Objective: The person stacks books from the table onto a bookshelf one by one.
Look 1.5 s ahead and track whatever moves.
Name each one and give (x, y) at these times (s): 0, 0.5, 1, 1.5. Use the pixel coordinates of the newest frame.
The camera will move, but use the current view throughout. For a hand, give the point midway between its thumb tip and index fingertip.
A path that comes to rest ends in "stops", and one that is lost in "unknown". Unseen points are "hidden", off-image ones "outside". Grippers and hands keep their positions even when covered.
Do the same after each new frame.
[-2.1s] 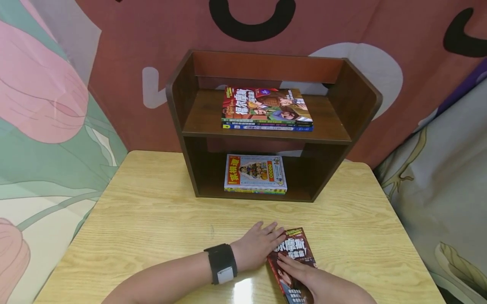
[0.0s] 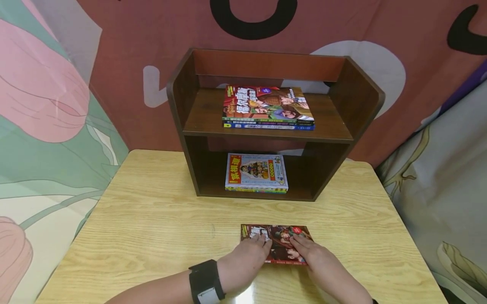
dark red illustrated comic book: (276, 244) (277, 232) (289, 181) (285, 150)
left hand: (265, 252) (264, 233) (271, 189) (268, 164)
right hand: (298, 248) (301, 232) (314, 187) (306, 161)

